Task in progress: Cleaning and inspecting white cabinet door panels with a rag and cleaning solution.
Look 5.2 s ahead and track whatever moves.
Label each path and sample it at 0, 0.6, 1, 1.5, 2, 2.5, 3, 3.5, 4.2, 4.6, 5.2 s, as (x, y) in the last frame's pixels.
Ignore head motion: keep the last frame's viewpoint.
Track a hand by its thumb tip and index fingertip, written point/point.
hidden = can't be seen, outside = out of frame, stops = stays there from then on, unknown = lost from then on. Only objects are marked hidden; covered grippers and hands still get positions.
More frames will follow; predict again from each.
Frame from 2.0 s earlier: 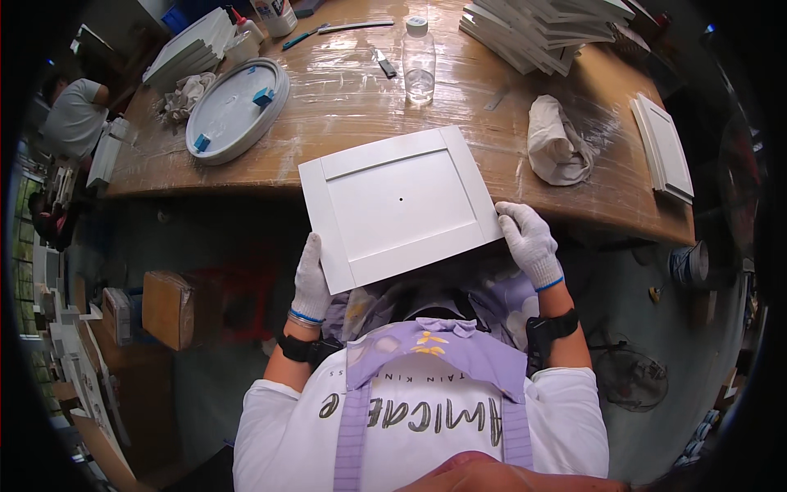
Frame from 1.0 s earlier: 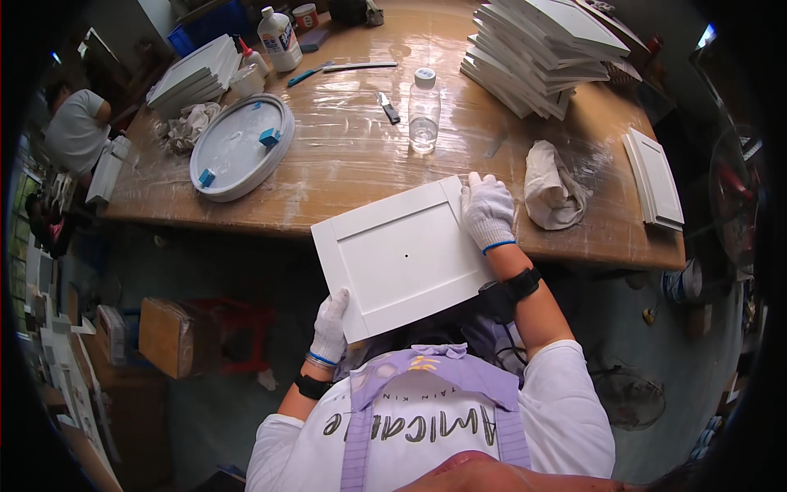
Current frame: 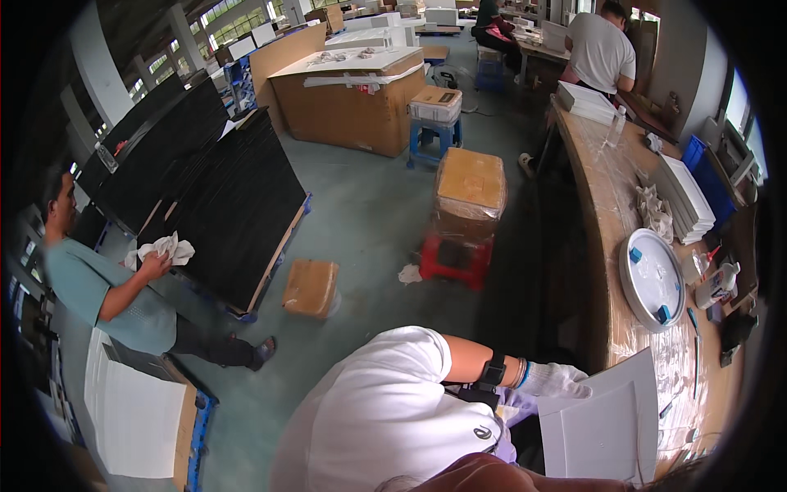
white cabinet door panel: (603, 430) (590, 376) (572, 352) (542, 364) (538, 366) (553, 353) (585, 302) (581, 306) (616, 342) (610, 378) (574, 433)
left hand: (589, 393)/(586, 395) (593, 316)/(593, 304) (555, 294)/(562, 273) (517, 296)/(539, 315) (504, 326)/(503, 344) (521, 299)/(530, 322) (516, 270)/(536, 271) (505, 273)/(528, 265) (524, 324)/(545, 335) (519, 291)/(533, 312) (543, 381)/(549, 391)
right hand: outside/(595, 489) (614, 443)/(610, 453) (596, 382)/(596, 390) (591, 372)/(592, 379) (592, 367)/(594, 371) (594, 364)/(594, 366) (597, 358)/(598, 357) (609, 363)/(609, 360) (653, 407)/(649, 398) (615, 455)/(613, 441) outside/(580, 480)

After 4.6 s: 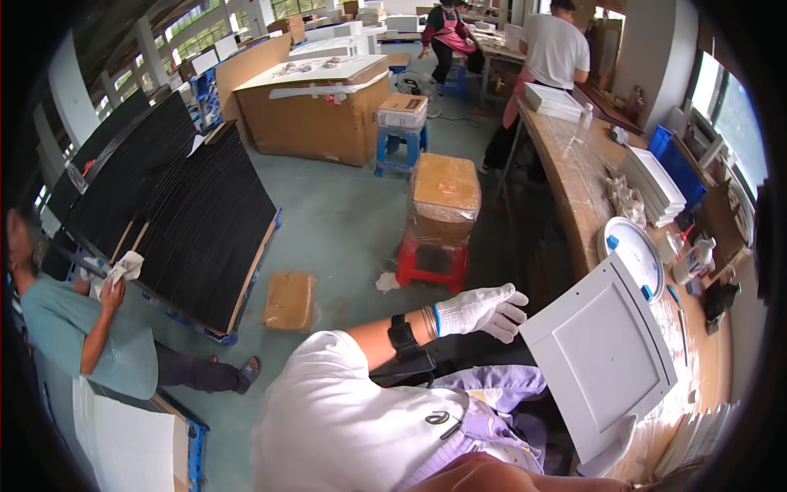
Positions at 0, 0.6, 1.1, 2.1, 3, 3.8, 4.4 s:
white cabinet door panel: (603, 357) (587, 408) (593, 419) (594, 454) hidden (603, 456) (598, 453)
white cleaning rag: hidden outside outside outside (533, 480) outside outside
left hand: (511, 285)/(525, 304) (543, 367)/(549, 376) (557, 363)/(553, 378) (582, 399)/(574, 414) unknown
right hand: (621, 426)/(616, 414) (596, 469)/(594, 454) (594, 481)/(595, 469) outside (551, 490)/(556, 473) outside outside

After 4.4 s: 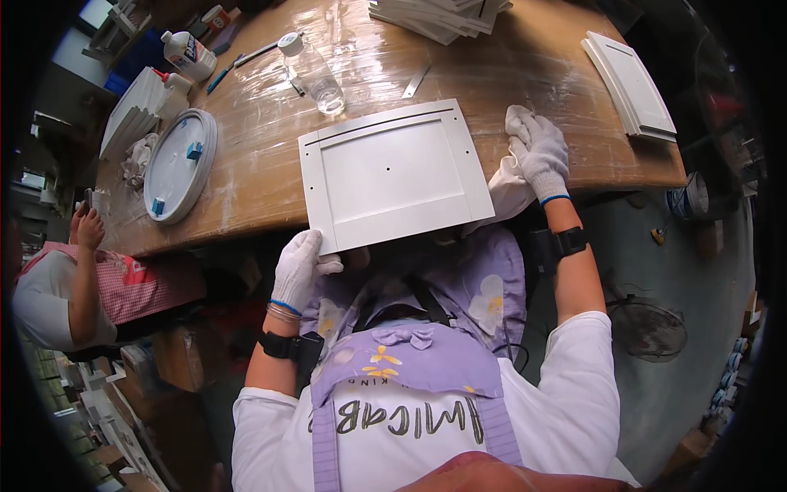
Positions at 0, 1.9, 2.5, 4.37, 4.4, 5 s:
clear plastic bottle with white cap: (314, 76) (388, 102) (392, 152) (265, 248) (265, 248) (267, 227)
left hand: (313, 231)/(325, 233) (388, 96)/(414, 78) (401, 154)/(428, 133) (274, 242)/(283, 209) (273, 243)/(280, 209) (279, 225)/(275, 191)

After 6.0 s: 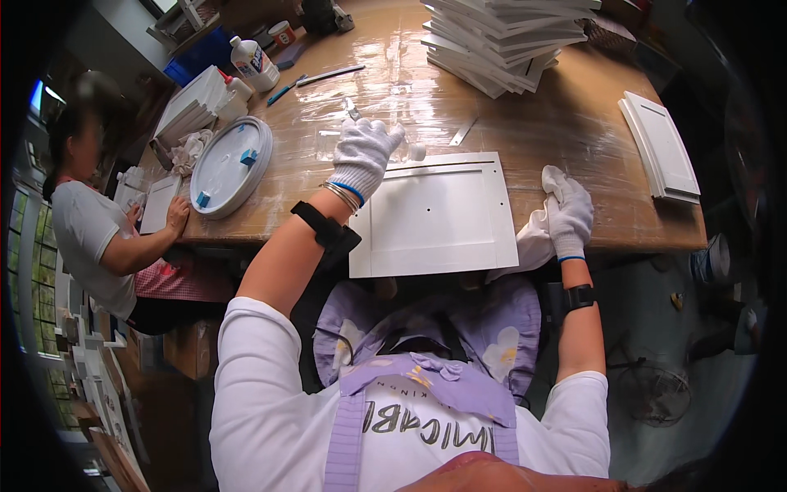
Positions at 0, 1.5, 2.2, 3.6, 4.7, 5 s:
white cabinet door panel: (430, 215) (430, 215) (437, 216) (436, 212) (434, 198) (433, 201)
white cleaning rag: (537, 231) (571, 260) (393, 269) (399, 257) (389, 287) (421, 276)
clear plastic bottle with white cap: (366, 148) (320, 138) stops
left hand: (381, 143)/(393, 131) (325, 195)/(326, 183) (364, 200)/(362, 193) stops
right hand: (551, 195)/(556, 176) (591, 232)/(590, 213) (403, 278)/(396, 265) (407, 269)/(399, 254) (405, 283)/(398, 268) (439, 266)/(432, 254)

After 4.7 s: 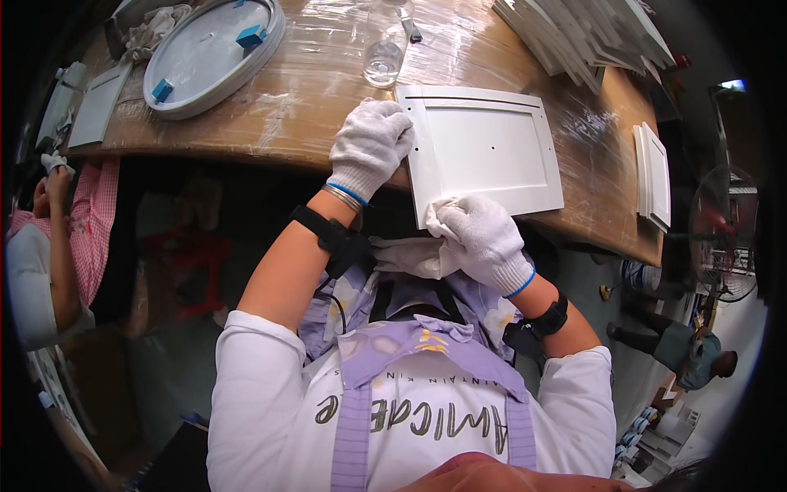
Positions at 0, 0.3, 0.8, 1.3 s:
white cabinet door panel: (484, 151) (481, 154) (477, 150) (466, 154)
white cleaning rag: (427, 244) (458, 235) (492, 234) (542, 235)
left hand: (409, 133)/(406, 125) (404, 133)/(399, 127) (406, 130)/(403, 122) (474, 209)/(493, 185)
right hand: (446, 241)/(444, 224) (480, 227)/(476, 213) (538, 208)/(542, 199) (567, 215)/(577, 192)

